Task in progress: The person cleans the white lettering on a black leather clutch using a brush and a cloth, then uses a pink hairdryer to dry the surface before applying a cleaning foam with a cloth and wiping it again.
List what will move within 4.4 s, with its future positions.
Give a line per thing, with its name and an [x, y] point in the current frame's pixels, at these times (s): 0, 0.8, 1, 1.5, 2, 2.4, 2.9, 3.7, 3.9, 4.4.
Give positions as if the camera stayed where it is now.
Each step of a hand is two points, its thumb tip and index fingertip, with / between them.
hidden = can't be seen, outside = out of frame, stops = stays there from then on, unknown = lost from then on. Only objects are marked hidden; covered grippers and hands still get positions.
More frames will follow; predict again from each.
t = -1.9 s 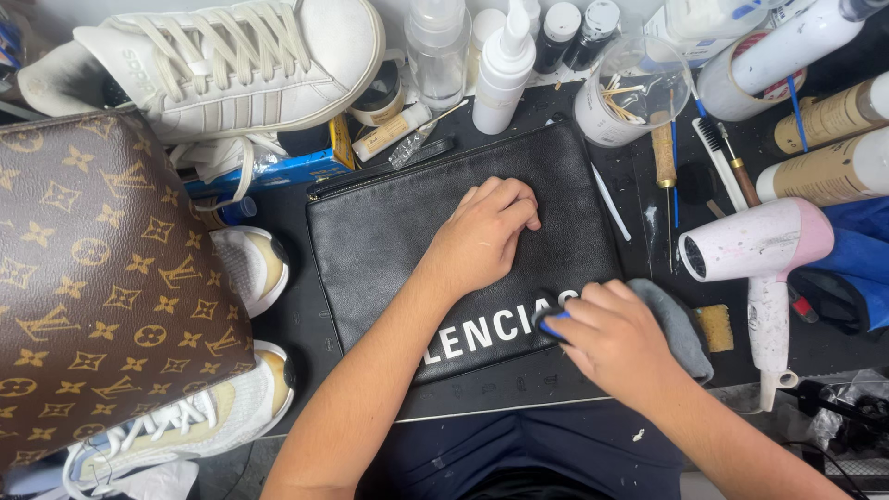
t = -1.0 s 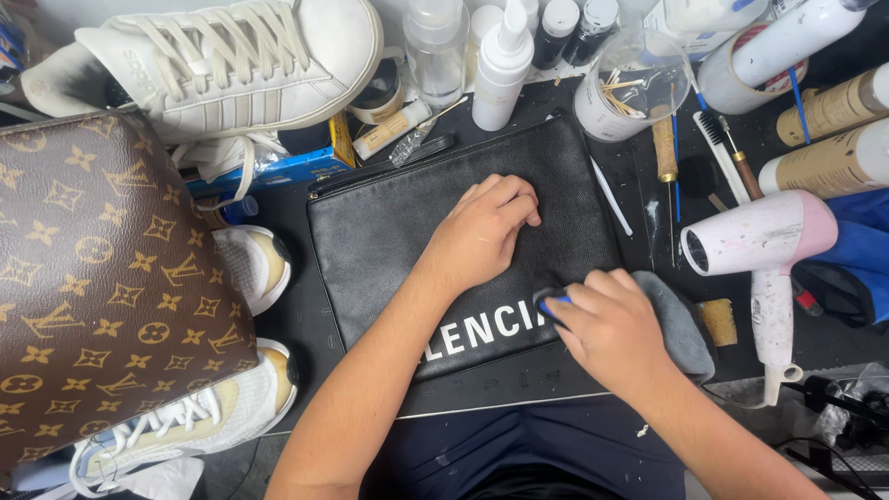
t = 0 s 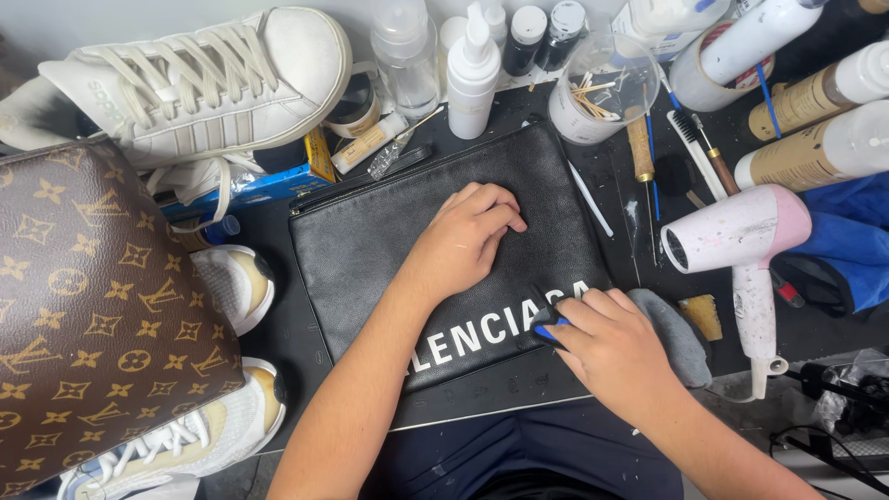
gray and blue microfiber cloth: [667, 333] [662, 326] [658, 319] [661, 320] [657, 310] [662, 313] [666, 325] [640, 339] stops
left hand: [502, 233]/[518, 228] [501, 233]/[524, 212] [502, 231]/[524, 211] [503, 232]/[523, 211] [505, 231]/[525, 213] [506, 231]/[527, 213] [505, 229]/[525, 212] [546, 322]/[538, 226] [536, 305]/[537, 229] [484, 141]/[424, 102]
right hand: [553, 346]/[549, 326] [561, 348]/[546, 321] [553, 335]/[538, 309] [561, 344]/[543, 316] [544, 323]/[532, 300] [549, 326]/[535, 302] [545, 328]/[535, 302] [632, 347]/[619, 338] [626, 343]/[620, 349] [635, 333]/[617, 338]

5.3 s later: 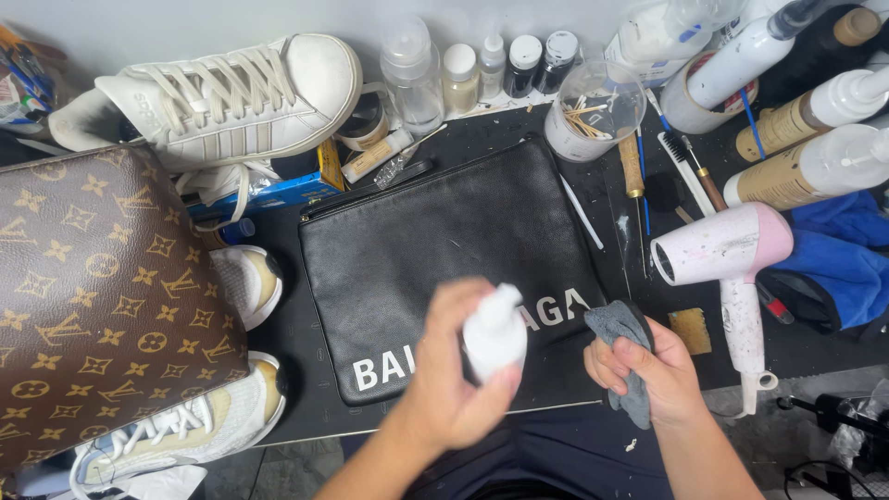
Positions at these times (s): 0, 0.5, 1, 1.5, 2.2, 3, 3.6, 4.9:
gray and blue microfiber cloth: [624, 347] [606, 352] [601, 352] [602, 352] [610, 350] [586, 348] [593, 355] [589, 340]
white foam pump bottle: [495, 337] [535, 382] [534, 381] [536, 380] [478, 259] [480, 86] [482, 106] [482, 106]
left hand: [513, 368]/[485, 294] [562, 399]/[555, 338] [560, 392]/[554, 338] [561, 391]/[556, 340] [511, 289]/[418, 187] [511, 110]/[437, 11] [497, 217]/[488, 202] [494, 225]/[495, 211]
right hand: [626, 344]/[599, 338] [613, 343]/[589, 351] [603, 339]/[574, 346] [604, 339]/[578, 346] [612, 331]/[583, 337] [570, 348]/[558, 346] [530, 359]/[531, 336] [519, 326]/[521, 311]

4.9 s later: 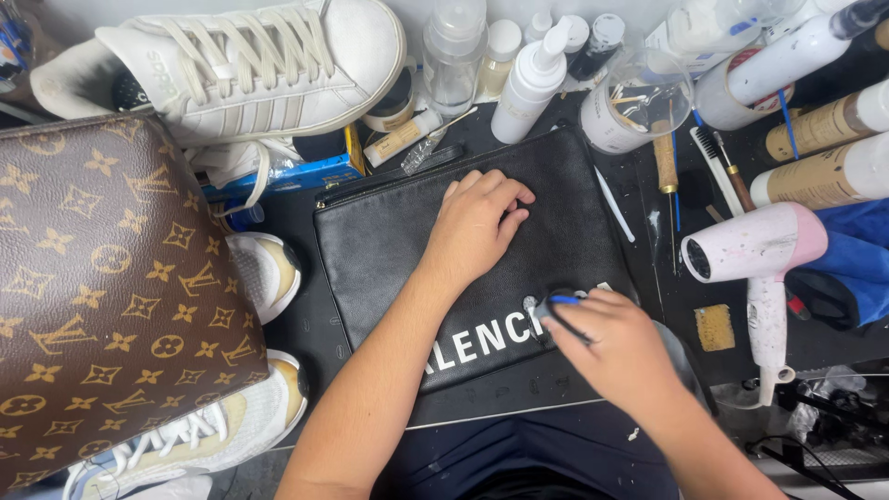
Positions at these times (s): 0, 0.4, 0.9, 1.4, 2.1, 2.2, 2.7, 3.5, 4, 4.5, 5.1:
gray and blue microfiber cloth: [625, 340] [666, 358] [594, 347] [585, 336] [564, 317] [565, 316] [566, 344] [561, 335] [556, 314] [565, 341] [558, 311]
left hand: [525, 217]/[528, 202] [527, 216]/[530, 204] [527, 218]/[530, 204] [524, 217]/[528, 204] [524, 217]/[526, 206] [525, 216]/[523, 211] [526, 217]/[513, 211] [527, 217]/[506, 212] stops
right hand: [550, 324]/[552, 308] [550, 351]/[548, 330] [570, 328]/[563, 310] [556, 333]/[574, 289] [537, 311]/[563, 310] [537, 308]/[562, 310] [544, 328]/[556, 315] [540, 327]/[559, 326] [537, 312]/[560, 313] [543, 327]/[562, 326] [539, 305]/[557, 306]

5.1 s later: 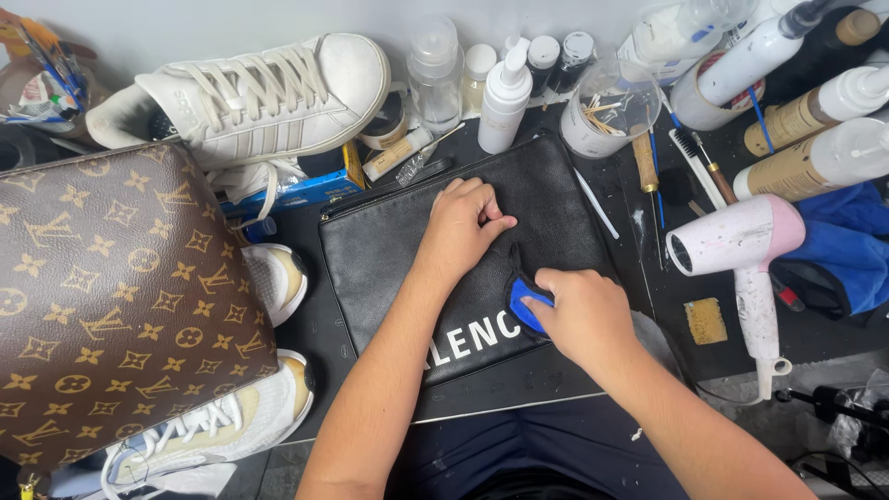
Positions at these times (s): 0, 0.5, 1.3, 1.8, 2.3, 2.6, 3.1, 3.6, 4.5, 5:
gray and blue microfiber cloth: [546, 308] [544, 298] [664, 350] [666, 350] [662, 350] [663, 349] [662, 346] [655, 348] [651, 347] [625, 355]
left hand: [516, 227]/[488, 220] [514, 227]/[488, 220] [515, 248]/[511, 211] [536, 335]/[505, 254] [525, 367]/[522, 356] [540, 359]/[516, 293] [584, 406]/[580, 353] [533, 365]/[518, 328] [544, 369]/[543, 355] [486, 357]/[480, 352]
right hand: [527, 303]/[546, 304] [523, 289]/[546, 285] [624, 335]/[617, 335] [621, 338]/[620, 338] [627, 339]/[619, 339] [634, 336]/[617, 338] [638, 329]/[624, 340] [608, 320]/[629, 338] [632, 332]/[630, 339] [596, 334]/[591, 339]

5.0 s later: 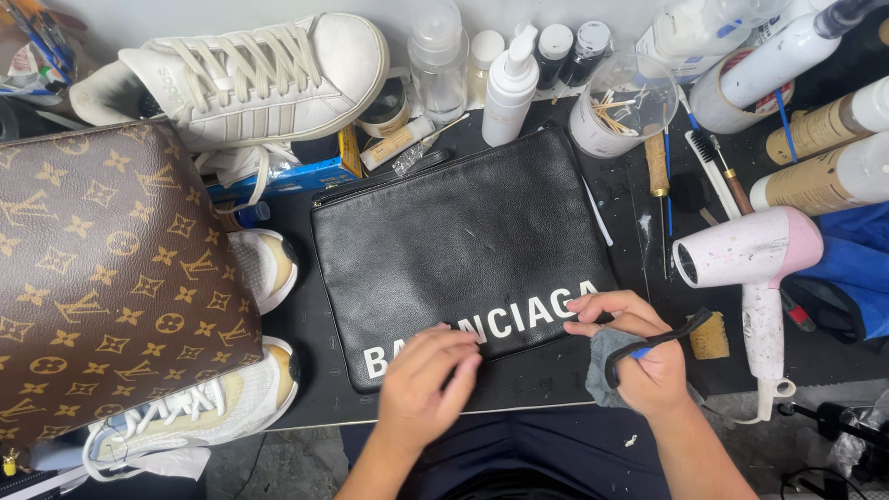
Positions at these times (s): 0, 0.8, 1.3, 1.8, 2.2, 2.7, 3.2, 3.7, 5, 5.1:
gray and blue microfiber cloth: [622, 361] [656, 386] [667, 385] [584, 441] [576, 444] [572, 441] [562, 424] [587, 408] [624, 370] [625, 374]
white foam pump bottle: [510, 92] [510, 92] [510, 92] [510, 92] [510, 92] [510, 92] [510, 92] [510, 92] [572, 340] [574, 341]
left hand: [476, 356]/[471, 350] [399, 326]/[395, 322] [417, 338]/[412, 331] [553, 448]/[558, 416] [562, 441]/[539, 422] [556, 408]/[545, 401] [556, 359]/[541, 338] [559, 366]/[551, 332] [590, 365]/[598, 290] [592, 360]/[601, 289]
right hand: [593, 337]/[587, 342] [645, 379]/[637, 369] [644, 366]/[650, 351] [568, 428]/[573, 389] [579, 461]/[576, 430] [607, 461]/[562, 447] [593, 443]/[545, 454] [604, 386]/[572, 362] [640, 310]/[613, 321] [642, 310]/[615, 322]

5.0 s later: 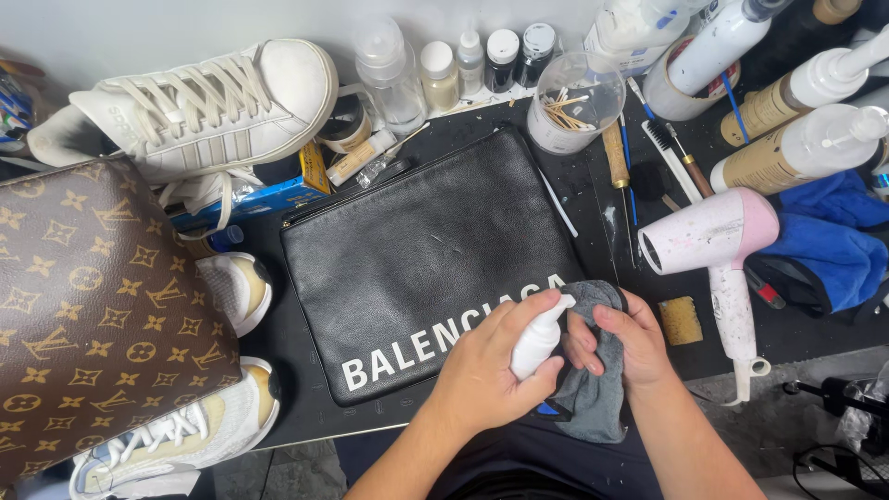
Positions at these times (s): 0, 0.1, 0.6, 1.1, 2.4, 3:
white foam pump bottle: [536, 342] [540, 343] [535, 338] [534, 339] [456, 175] [455, 81]
left hand: [553, 366]/[552, 291] [555, 361]/[555, 290] [552, 353]/[552, 289] [551, 356]/[549, 292] [486, 207]/[384, 127] [488, 116]/[427, 28]
right hand: [606, 307]/[582, 320] [608, 307]/[584, 320] [607, 307]/[577, 313] [606, 306]/[575, 312] [624, 302]/[587, 315] [609, 315]/[578, 323]

